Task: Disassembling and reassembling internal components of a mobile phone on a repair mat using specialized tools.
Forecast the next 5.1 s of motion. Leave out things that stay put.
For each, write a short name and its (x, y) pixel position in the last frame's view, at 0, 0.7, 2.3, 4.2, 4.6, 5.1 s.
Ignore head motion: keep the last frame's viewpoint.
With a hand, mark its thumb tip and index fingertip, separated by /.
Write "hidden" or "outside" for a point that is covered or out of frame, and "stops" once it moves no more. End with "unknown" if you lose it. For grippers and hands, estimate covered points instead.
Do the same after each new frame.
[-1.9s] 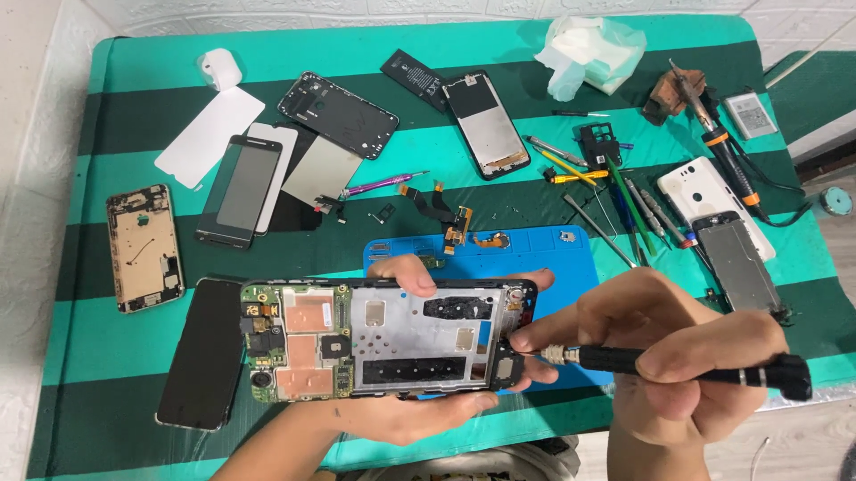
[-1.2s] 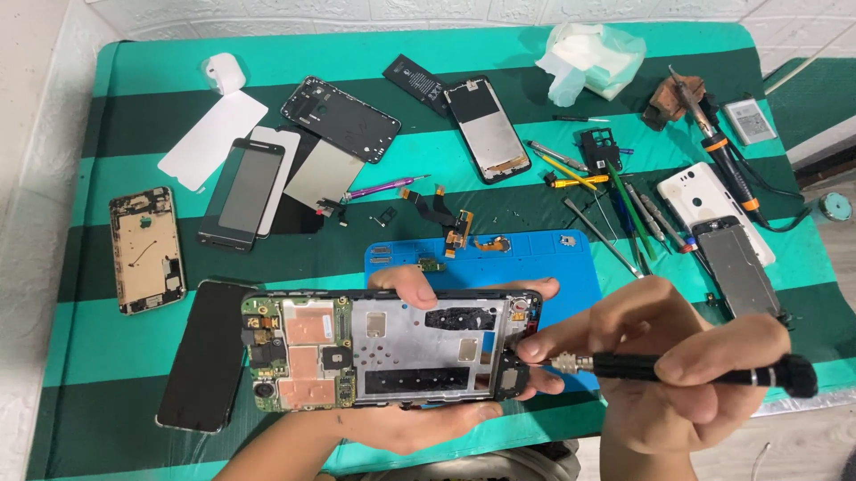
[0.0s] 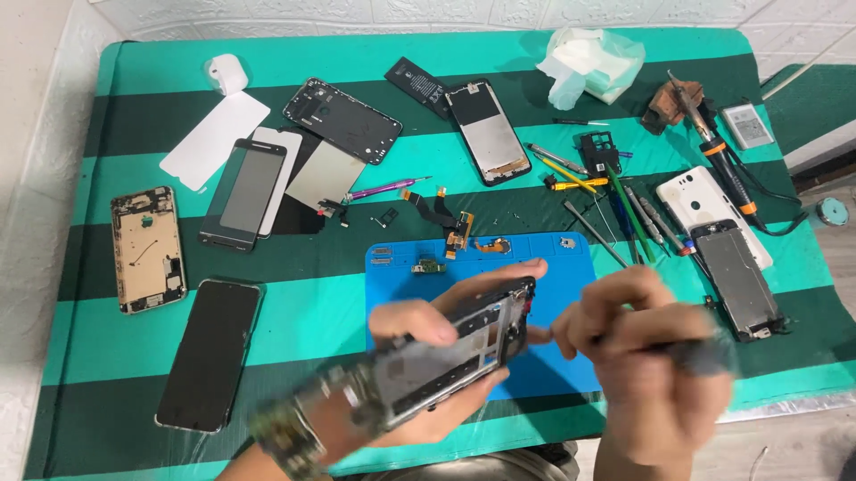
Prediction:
opened phone chassis with green circuit board: (399, 378) (402, 379) (339, 264) (327, 326) (323, 326) (325, 336)
black precision screwdriver: (675, 353) (618, 365) (568, 281) (537, 265) stops
flat metal pry tool: (597, 234) (597, 234) (597, 234) (464, 335) (459, 331) (461, 340)
small black speaker module: (515, 337) (517, 336) (446, 258) (453, 296) (450, 295) (452, 304)
left hand: (490, 368)/(449, 346) (504, 363)/(455, 343) (377, 240)/(451, 239) (427, 381)/(365, 252) (452, 380)/(363, 254) (451, 391)/(371, 258)
right hand: (636, 353)/(622, 349) (531, 324)/(539, 324) (582, 288)/(585, 259) (477, 356)/(481, 325) (477, 356)/(476, 324) (487, 361)/(478, 330)

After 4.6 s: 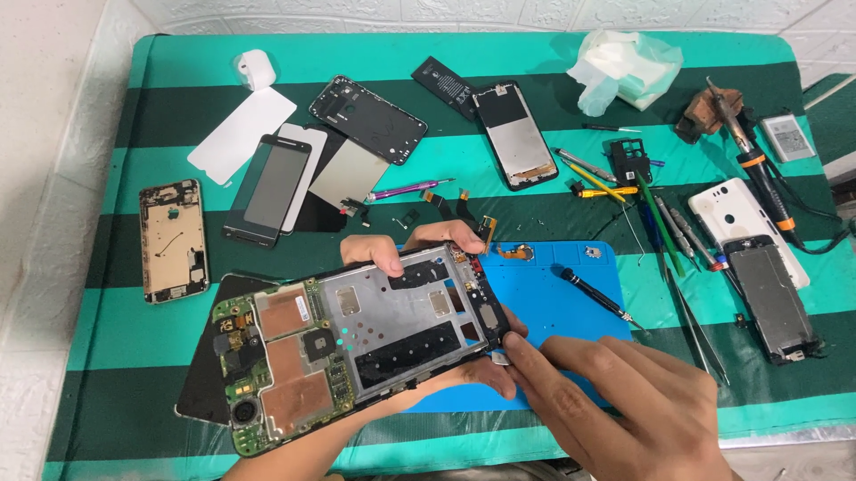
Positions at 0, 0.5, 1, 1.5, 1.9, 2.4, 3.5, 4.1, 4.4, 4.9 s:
opened phone chassis with green circuit board: (358, 342) (359, 352) (359, 362) (362, 368) (366, 351) (396, 322) (430, 299) (429, 295) (427, 289) (419, 316)
flat metal pry tool: (502, 358) (503, 367) (505, 361) (508, 359) (530, 359) (556, 359) (551, 325) (586, 301) (582, 332) (573, 392)
small black speaker module: (490, 317) (491, 325) (491, 322) (494, 323) (493, 321) (507, 330) (525, 317) (539, 303) (535, 311) (536, 352)
left hand: (488, 404)/(402, 269) (486, 416)/(410, 274) (492, 406)/(410, 282) (480, 393)/(410, 290) (503, 378)/(415, 285) (510, 380)/(457, 277) (520, 381)/(479, 273) (519, 381)/(490, 264) (519, 385)/(491, 262) (503, 411)/(494, 281)
right hand: (509, 376)/(511, 344) (519, 383)/(512, 351) (519, 376)/(514, 345) (520, 377)/(518, 349) (513, 362)/(518, 319) (528, 359)/(525, 308) (543, 338)/(531, 315) (554, 297)/(561, 321) (553, 308)/(555, 316) (552, 360)/(551, 344)

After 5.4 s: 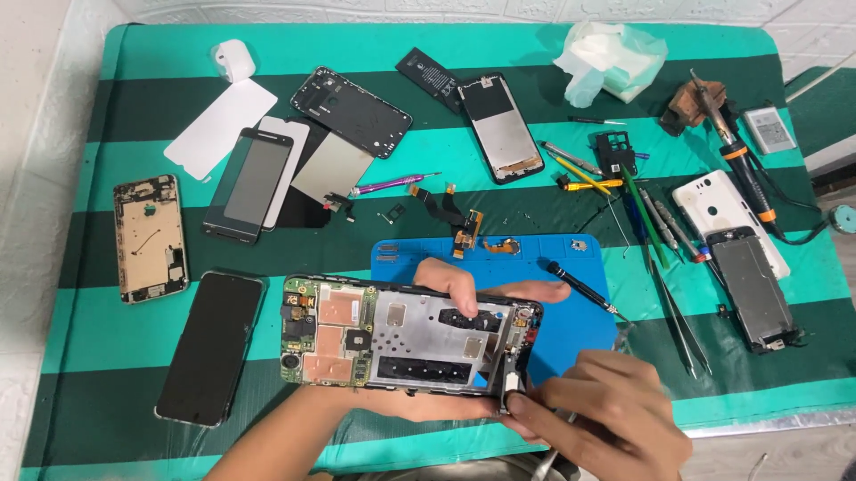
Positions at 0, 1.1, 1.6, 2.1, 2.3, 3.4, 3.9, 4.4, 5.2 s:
opened phone chassis with green circuit board: (407, 337) (413, 333) (402, 304) (408, 298) (409, 301) (411, 294) (409, 311) (420, 318) (439, 329)
flat metal pry tool: (548, 458) (601, 428) (593, 380) (586, 336) (591, 339) (594, 333) (635, 317) (651, 339) (618, 332)
small black speaker module: (512, 383) (539, 370) (537, 331) (548, 325) (552, 326) (548, 318) (587, 308) (607, 330) (592, 335)
left hand: (485, 415)/(477, 315) (498, 408)/(490, 311) (505, 407)/(488, 281) (503, 416)/(489, 293) (510, 420)/(490, 297) (508, 404)/(491, 287) (487, 417)/(497, 314) (502, 407)/(499, 313) (469, 344)/(501, 329)
right hand: (499, 410)/(509, 394) (551, 388)/(558, 374) (531, 333)/(541, 316) (539, 327)/(540, 330) (541, 328)/(543, 330) (543, 319)/(541, 328) (589, 308)/(587, 340) (609, 335)/(599, 320) (601, 335)/(580, 321)

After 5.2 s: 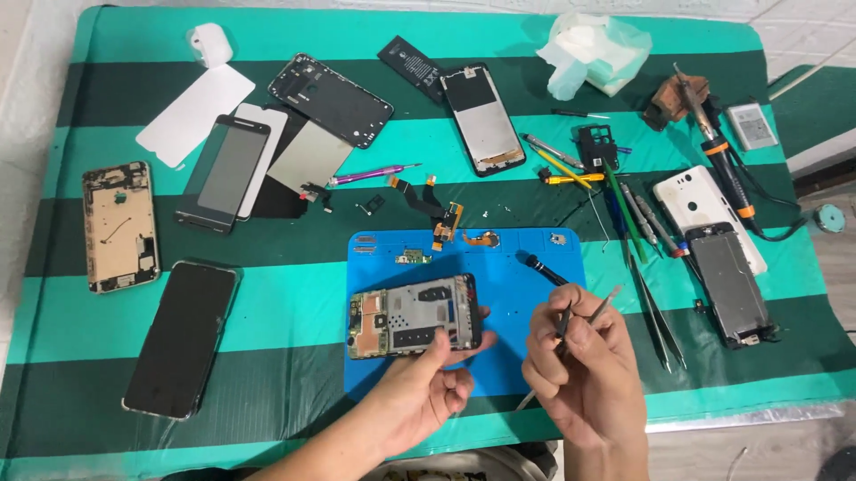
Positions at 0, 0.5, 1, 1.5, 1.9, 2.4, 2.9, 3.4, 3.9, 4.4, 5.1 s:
flat metal pry tool: (588, 321) (583, 339) (581, 360) (584, 359) (584, 385) (582, 409) (583, 374) (581, 408) (574, 386) (572, 390) (581, 322)
small black speaker module: (563, 323) (536, 345) (527, 358) (531, 357) (524, 366) (516, 374) (527, 367) (517, 371) (514, 374) (511, 371) (512, 315)
left hand: (445, 334)/(480, 320) (485, 365)/(497, 338) (493, 366)/(483, 364) (505, 379)/(491, 365) (494, 372)/(486, 367) (489, 374)/(496, 360) (483, 371)/(487, 368) (488, 372)/(487, 367) (476, 385)/(472, 380) (480, 375)/(473, 367) (479, 327)/(480, 319)
right hand: (572, 324)/(552, 310) (539, 346)/(535, 331) (523, 357)/(528, 344) (528, 354)/(534, 341) (529, 365)/(540, 356) (519, 382)/(540, 378) (532, 369)/(536, 357) (520, 376)/(538, 368) (518, 381)/(529, 367) (513, 376)/(526, 365) (515, 321)/(529, 304)

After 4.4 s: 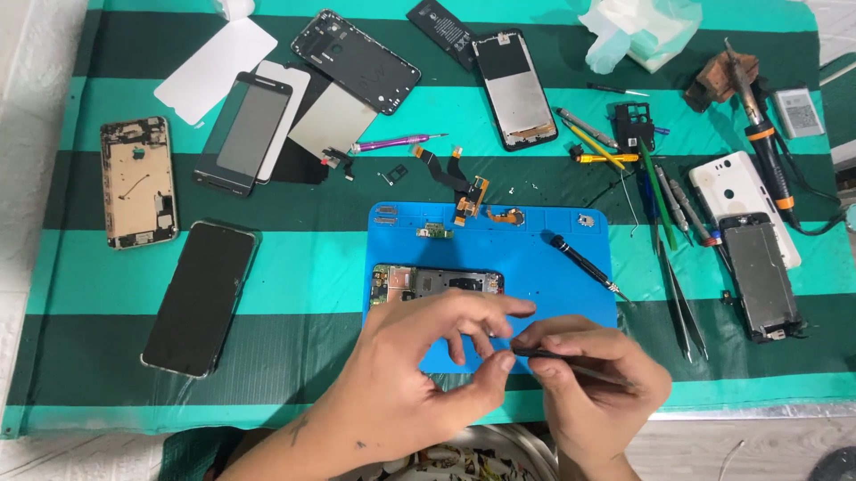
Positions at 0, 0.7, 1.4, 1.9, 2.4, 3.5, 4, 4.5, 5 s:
opened phone chassis with green circuit board: (435, 286) (435, 286) (435, 286) (435, 286) (435, 286) (435, 286) (458, 265) (485, 112) (458, 118)
flat metal pry tool: (599, 375) (615, 307) (624, 302) (594, 271) (621, 286) hidden (548, 299) (612, 226) (576, 259)
small black speaker module: (538, 353) (543, 295) (561, 261) (538, 235) (588, 257) (557, 211) stops
left hand: (511, 354)/(504, 346) (510, 306)/(513, 297) (536, 257)/(539, 249) (427, 239)/(431, 233) (421, 248)/(418, 235) (422, 322)/(423, 269) (422, 318)/(452, 257) (458, 215)/(483, 155) (439, 231)/(469, 165)
right hand: (538, 358)/(550, 348) (543, 303)/(558, 286) (560, 278)/(582, 268) (556, 251)/(558, 251) (587, 264)/(595, 257) (549, 297)/(545, 277) (518, 303)/(501, 291) (565, 235)/(543, 229) (535, 275)/(541, 293)

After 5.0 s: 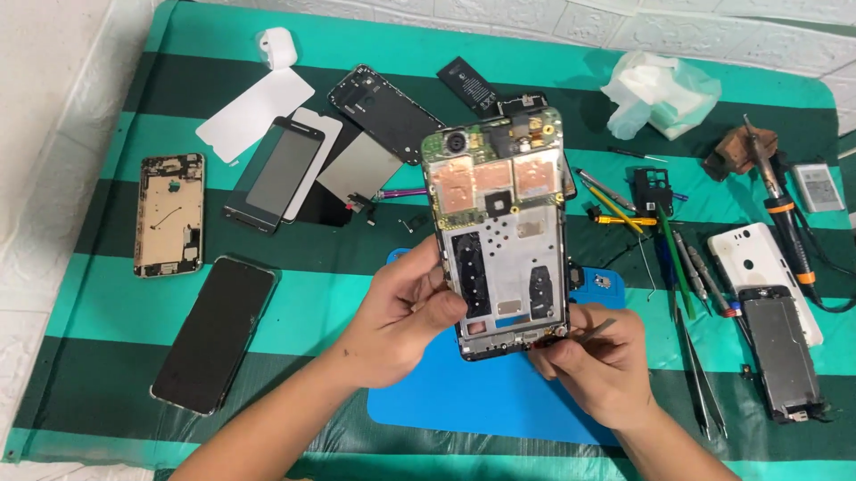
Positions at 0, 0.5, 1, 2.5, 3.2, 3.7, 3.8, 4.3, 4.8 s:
opened phone chassis with green circuit board: (499, 234) (506, 239) (507, 239) (518, 238) (506, 277) (496, 283) (496, 283) (489, 280) (477, 273)
flat metal pry tool: (594, 331) (583, 335) (578, 336) (585, 326) (562, 319) (551, 318) (551, 319) (549, 317) (560, 332)
left hand: (461, 301)/(493, 234) (456, 310)/(490, 240) (453, 298)/(495, 236) (454, 294)/(501, 272) (490, 352)/(489, 266) (492, 351)/(477, 257) (492, 349)/(474, 257) (485, 334)/(476, 246) (439, 315)/(463, 204)
right hand: (551, 345)/(556, 361) (548, 360)/(547, 367) (536, 364)/(540, 366) (545, 347)/(552, 354) (534, 349)/(511, 350) (531, 347)/(500, 331) (530, 347)/(500, 333) (527, 346)/(496, 333) (521, 351)/(524, 361)

